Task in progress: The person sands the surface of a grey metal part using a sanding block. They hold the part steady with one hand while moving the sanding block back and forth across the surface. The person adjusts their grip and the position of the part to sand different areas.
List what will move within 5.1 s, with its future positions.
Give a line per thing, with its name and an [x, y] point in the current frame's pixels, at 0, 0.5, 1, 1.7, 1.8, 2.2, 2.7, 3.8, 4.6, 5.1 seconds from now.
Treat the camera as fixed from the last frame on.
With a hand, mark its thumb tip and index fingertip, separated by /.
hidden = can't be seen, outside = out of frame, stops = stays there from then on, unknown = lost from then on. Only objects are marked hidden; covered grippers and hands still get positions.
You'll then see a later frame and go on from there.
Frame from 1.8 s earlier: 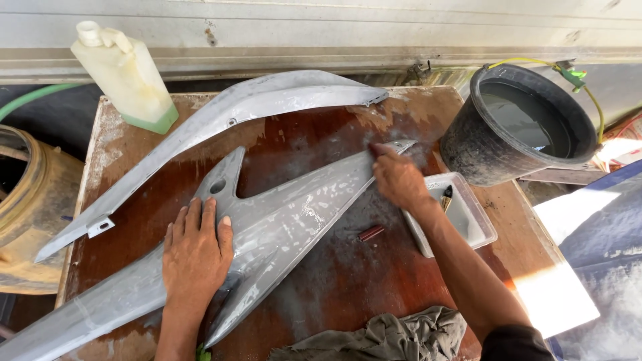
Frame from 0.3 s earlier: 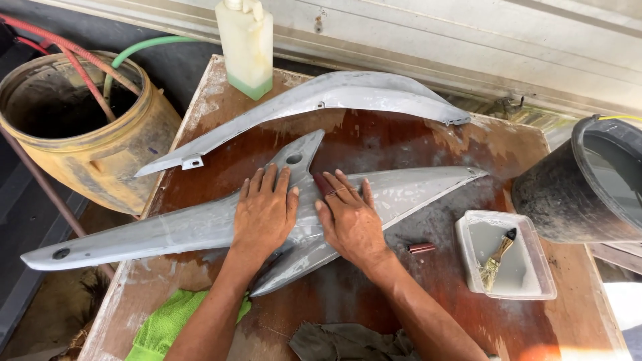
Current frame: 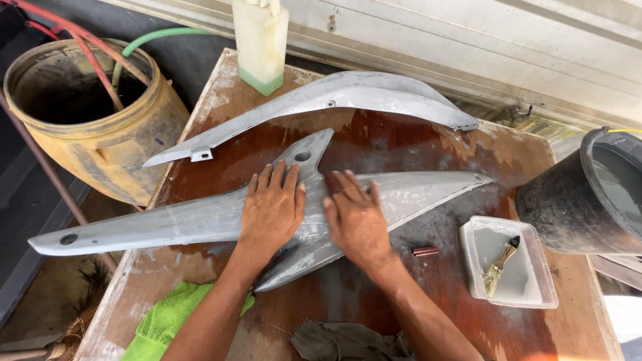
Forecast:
grey forked fairing panel: [306, 214] [301, 213] [302, 212] [305, 209] [305, 212] [305, 209] [309, 208] [311, 201] stops
maroon folded sandpaper: [334, 183] [316, 179] [317, 178] [336, 183] [329, 182] [374, 181] [378, 189] [398, 185] [404, 182] [417, 182]
right hand: [327, 199]/[331, 203] [311, 197]/[318, 198] [312, 195]/[318, 193] [332, 200]/[341, 202] [324, 201]/[328, 198] [365, 199]/[371, 199] [370, 204]/[371, 208] [391, 194]/[389, 197] [392, 196]/[400, 179] [407, 194]/[415, 179]

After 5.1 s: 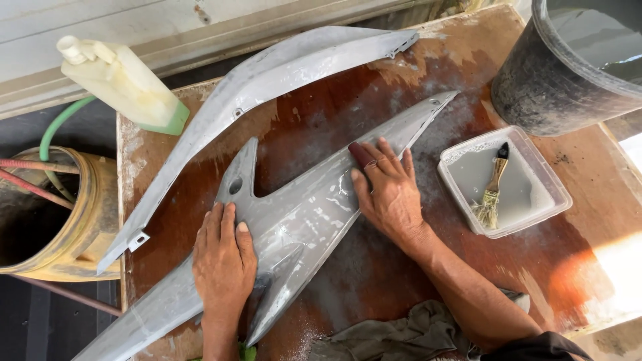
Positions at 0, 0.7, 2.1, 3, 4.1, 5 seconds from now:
maroon folded sandpaper: [360, 154] [342, 169] [333, 161] [301, 181] [343, 151] [327, 177]
right hand: [355, 174]/[357, 151] [335, 192]/[338, 166] [327, 181]/[334, 168] [294, 206]/[307, 198] [338, 168]/[346, 167] [324, 201]/[319, 173]

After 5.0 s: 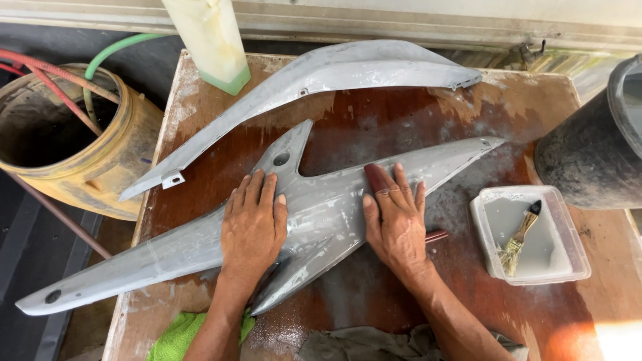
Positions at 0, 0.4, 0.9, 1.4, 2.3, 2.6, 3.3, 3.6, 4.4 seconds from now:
maroon folded sandpaper: [375, 178] [395, 168] [407, 168] [434, 160] [437, 157] [427, 155] [421, 157] [393, 168] [369, 179]
right hand: [365, 199]/[368, 172] [385, 187]/[389, 174] [391, 187]/[401, 164] [424, 174]/[429, 155] [421, 171]/[435, 151] [413, 173]/[423, 155] [407, 177]/[411, 161] [381, 193]/[389, 164] [358, 207]/[361, 192]

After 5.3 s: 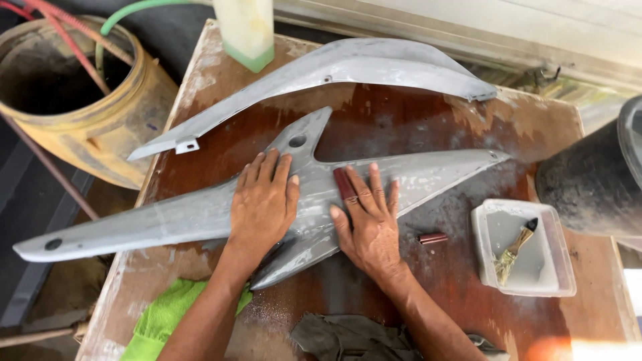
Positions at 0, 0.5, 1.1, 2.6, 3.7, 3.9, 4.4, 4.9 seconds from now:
grey forked fairing panel: [300, 201] [297, 203] [296, 203] [324, 196] [294, 210] [284, 218] [288, 222] [301, 221]
maroon folded sandpaper: [343, 183] [350, 178] [327, 185] [475, 157] [451, 161] [427, 168] [439, 176] [422, 181]
left hand: [295, 176]/[286, 154] [291, 176]/[283, 154] [290, 175]/[282, 154] [346, 166]/[348, 139] [349, 162]/[322, 177] [344, 176]/[312, 180] [341, 185]/[316, 190] [353, 206]/[350, 174]
right hand: [332, 208]/[335, 181] [339, 198]/[344, 188] [321, 206]/[323, 184] [467, 169]/[466, 149] [454, 171]/[436, 163] [420, 181]/[413, 181] [428, 188]/[427, 175] [410, 203]/[411, 191]

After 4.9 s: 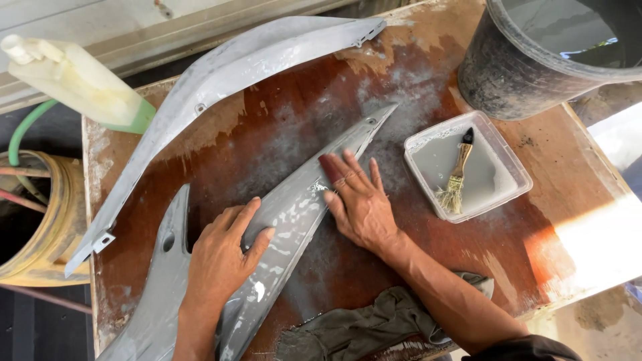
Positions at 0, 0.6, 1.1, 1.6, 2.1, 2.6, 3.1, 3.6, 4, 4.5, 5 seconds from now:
maroon folded sandpaper: [331, 166] [366, 138] [354, 156] [366, 140] [355, 151] [351, 157] [327, 182] [335, 170] [335, 163] [349, 141] [359, 121]
right hand: [326, 196]/[329, 179] [352, 160]/[363, 138] [340, 181]/[353, 164] [352, 163]/[364, 140] [343, 176]/[356, 146] [343, 182]/[351, 179] [323, 207]/[324, 176] [329, 194]/[332, 184] [330, 184]/[327, 163] [345, 156]/[347, 144] [351, 135]/[361, 140]

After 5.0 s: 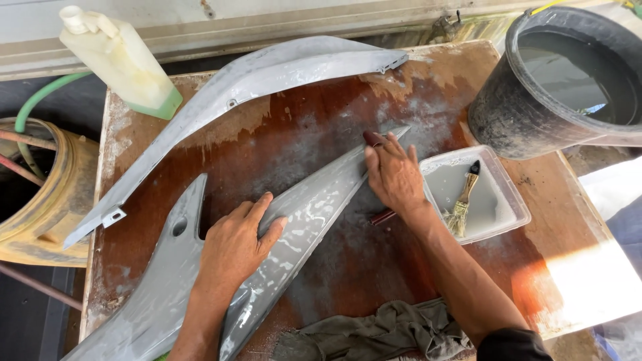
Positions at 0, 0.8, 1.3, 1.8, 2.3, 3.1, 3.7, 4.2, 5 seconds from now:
maroon folded sandpaper: [372, 138] [391, 129] [400, 125] [395, 131] [408, 125] [407, 122] [408, 121] [391, 125] [385, 132]
right hand: [365, 149]/[370, 156] [388, 124]/[391, 128] [403, 128]/[402, 126] [399, 133]/[399, 138] [406, 128]/[410, 134] [409, 124]/[416, 136] [413, 121]/[417, 133] [389, 124]/[394, 128] [392, 127]/[391, 134]

